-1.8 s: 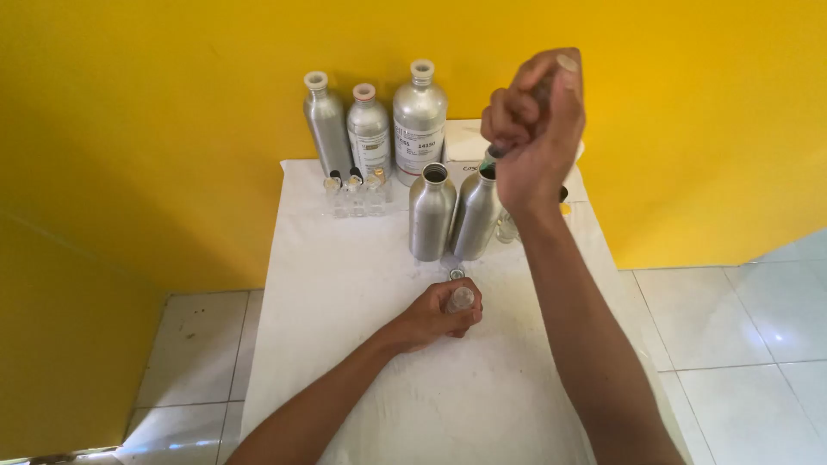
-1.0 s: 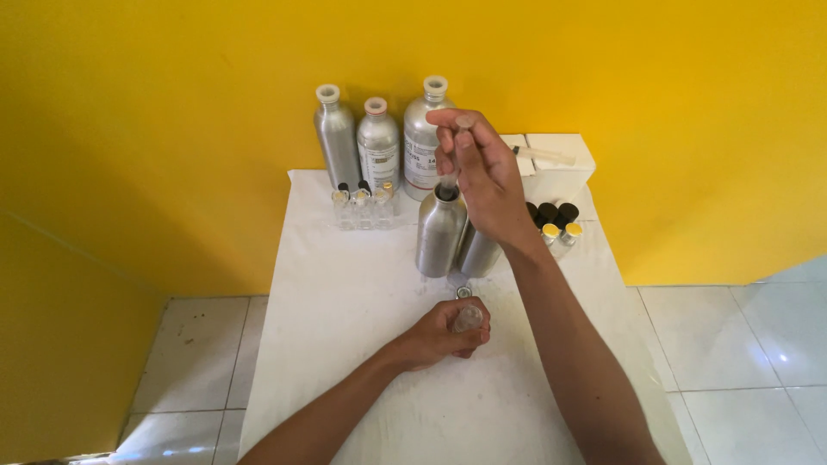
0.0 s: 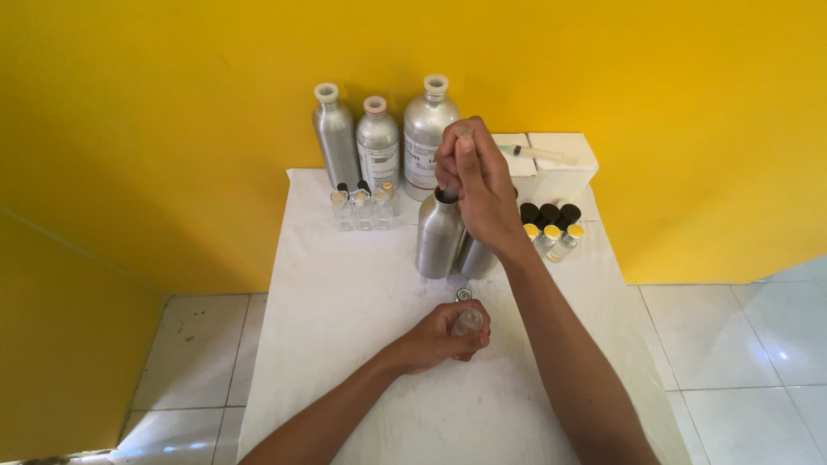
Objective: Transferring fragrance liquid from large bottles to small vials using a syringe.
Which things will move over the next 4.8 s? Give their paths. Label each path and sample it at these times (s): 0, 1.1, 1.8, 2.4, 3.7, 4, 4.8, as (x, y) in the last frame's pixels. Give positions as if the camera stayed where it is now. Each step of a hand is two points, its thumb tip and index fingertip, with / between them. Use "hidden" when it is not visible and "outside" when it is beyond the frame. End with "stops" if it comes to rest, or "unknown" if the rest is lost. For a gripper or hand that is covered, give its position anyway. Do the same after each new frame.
plastic syringe with green needle hub: (456, 168) (463, 170) (460, 169) (461, 169) (499, 150) (533, 169) (528, 251)
left hand: (488, 340)/(488, 335) (490, 338)/(487, 334) (493, 338)/(489, 328) (490, 338)/(491, 316) (485, 326)/(496, 317) (475, 311)/(492, 310) (477, 311)/(489, 303)
right hand: (468, 139)/(442, 154) (484, 128)/(461, 143) (486, 126)/(462, 139) (482, 134)/(452, 141) (494, 150)/(488, 109) (574, 160)/(517, 138) (578, 201)/(548, 254)

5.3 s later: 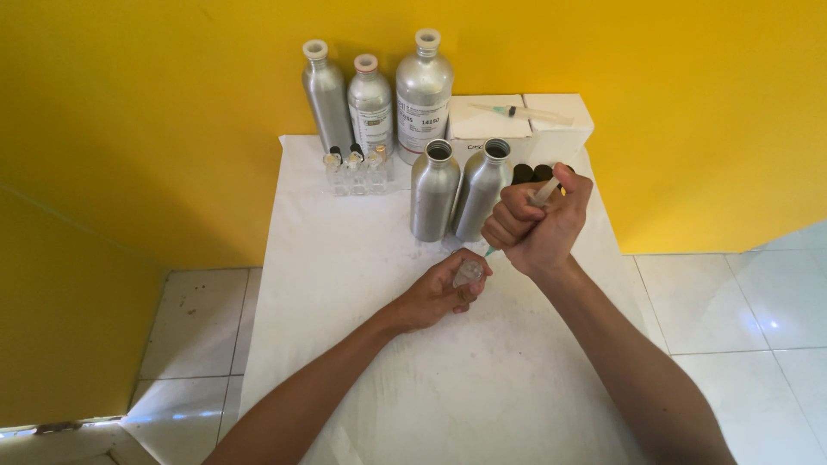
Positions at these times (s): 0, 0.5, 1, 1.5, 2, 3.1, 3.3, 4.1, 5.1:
plastic syringe with green needle hub: (523, 213) (522, 215) (507, 209) (510, 64) (473, 71) (440, 126) (444, 125) (457, 116) (451, 118)
right hand: (565, 165)/(546, 213) (556, 171)/(545, 215) (545, 167)/(513, 207) (560, 0)/(523, 18) (495, 31)/(464, 44) (453, 97)/(427, 108) (456, 97)/(430, 106) (477, 77)/(451, 89) (469, 81)/(444, 96)

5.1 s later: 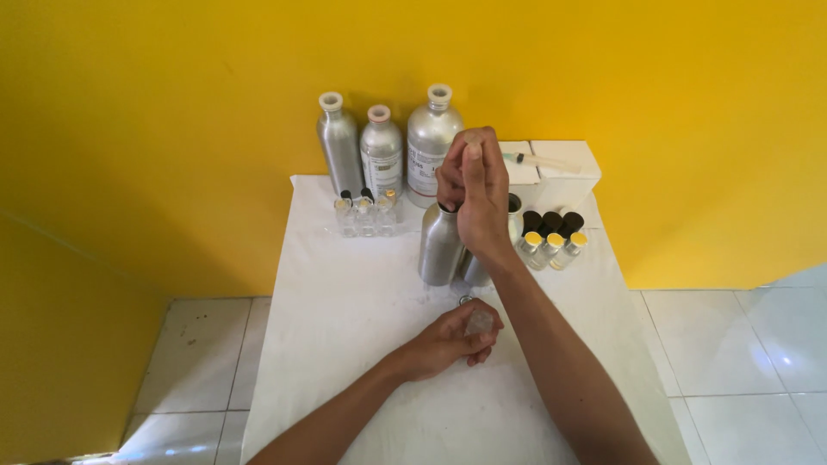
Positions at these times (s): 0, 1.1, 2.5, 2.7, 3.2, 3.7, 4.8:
plastic syringe with green needle hub: (460, 178) (540, 220) (522, 271) (521, 270) (522, 271) (521, 272) (532, 269)
right hand: (478, 147)/(454, 157) (584, 175)/(521, 203) (567, 218)/(545, 268) (563, 221)/(544, 265) (559, 222)/(545, 266) (557, 223)/(544, 266) (572, 216)/(548, 264)

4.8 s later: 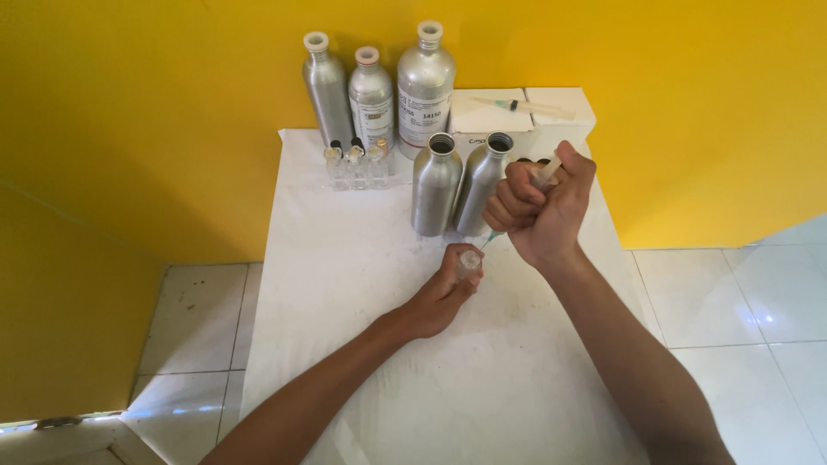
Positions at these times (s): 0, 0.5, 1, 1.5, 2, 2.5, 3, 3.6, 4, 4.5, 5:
plastic syringe with green needle hub: (530, 194) (499, 231) (488, 270) (500, 285) stops
clear glass vial: (468, 264) (452, 293) (458, 304) (459, 289) stops
shiny gold vial cap: hidden (458, 253) (458, 253) (484, 255) (512, 274) (478, 281) (471, 276) stops
left hand: (471, 277)/(482, 262) (462, 305)/(458, 289) (469, 321)/(454, 300) (472, 302)/(453, 285) stops
right hand: (572, 145)/(546, 200) (499, 241)/(494, 239) (459, 266)/(472, 240) (477, 269)/(491, 252) (498, 268)/(495, 266) (471, 289)/(470, 268) (474, 297)/(470, 272) (476, 291)/(462, 277) (472, 297)/(471, 274) stops

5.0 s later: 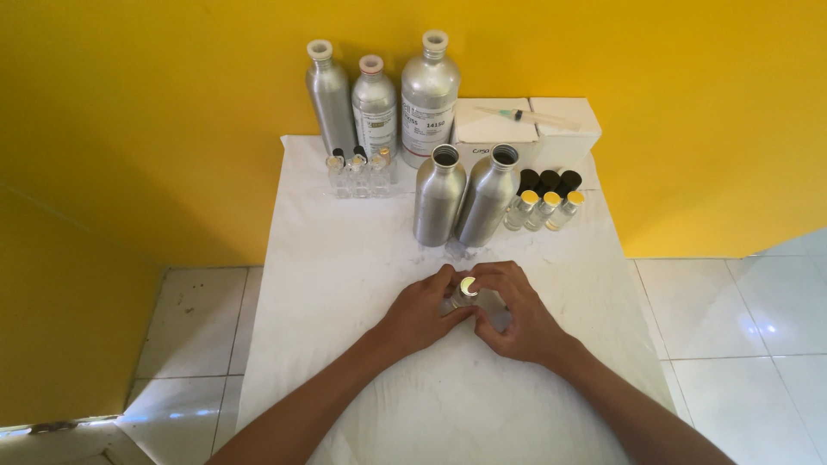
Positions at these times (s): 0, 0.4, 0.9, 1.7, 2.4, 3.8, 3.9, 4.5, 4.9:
clear glass vial: (460, 298) (461, 298) (467, 297) (471, 297) (567, 236) (574, 231) stops
shiny gold vial cap: (468, 287) (470, 286) (473, 286) (475, 286) (578, 224) (584, 217) stops
left hand: (474, 310)/(458, 291) (474, 314)/(455, 292) (475, 312)/(456, 290) (469, 307)/(457, 288) (471, 300)/(459, 264) (386, 191)/(380, 144) (388, 192)/(385, 150) (378, 182)/(394, 163) (376, 182)/(395, 173)
right hand: (475, 311)/(468, 289) (477, 305)/(469, 286) (467, 300)/(473, 289) (456, 305)/(468, 281) (553, 235)/(578, 221) (544, 234)/(576, 236) stops

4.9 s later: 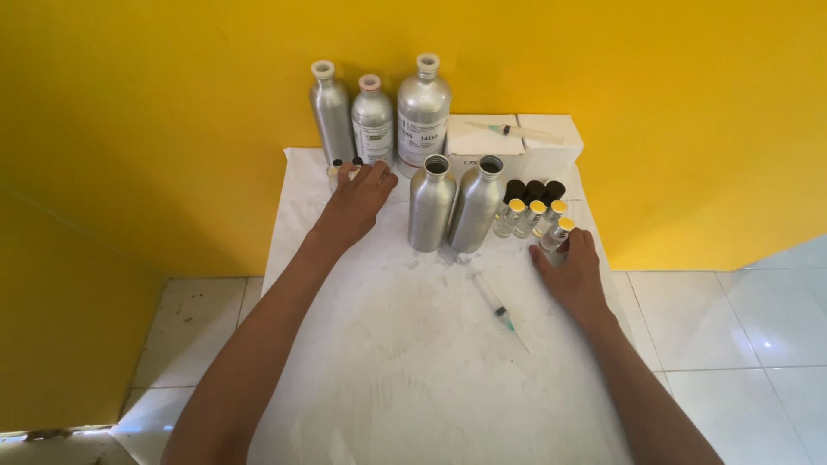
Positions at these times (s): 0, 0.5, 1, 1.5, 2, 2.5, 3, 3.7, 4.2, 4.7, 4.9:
plastic syringe with green needle hub: (492, 300) (492, 300) (492, 300) (492, 300) (492, 300) (485, 292) (529, 250) (535, 105) (512, 129) (499, 134) (501, 133)
small clear glass vial: hidden (376, 205) (409, 258) (449, 322) (423, 284) (424, 288) (475, 315) (465, 302) (465, 303) (471, 299) (471, 299)
small silvery vial cap: hidden hidden hidden (457, 315) (473, 280) (450, 274) stops
left hand: (371, 196)/(389, 187) (381, 207)/(404, 193) (439, 305)/(457, 267) (452, 341)/(449, 279) (434, 291)/(444, 283) (433, 288)/(435, 278) (484, 304)/(482, 325) (475, 281)/(475, 306) (475, 282)/(478, 304) (482, 286)/(481, 311) (483, 287)/(481, 312)
right hand: (531, 243)/(560, 246) (529, 246)/(562, 248) (476, 318)/(486, 289) (448, 330)/(456, 309) (463, 291)/(481, 293) (469, 295)/(480, 271) (530, 225)/(512, 219) (563, 74)/(561, 62) (542, 91)/(513, 89) (524, 99)/(492, 106) (528, 100)/(498, 104)

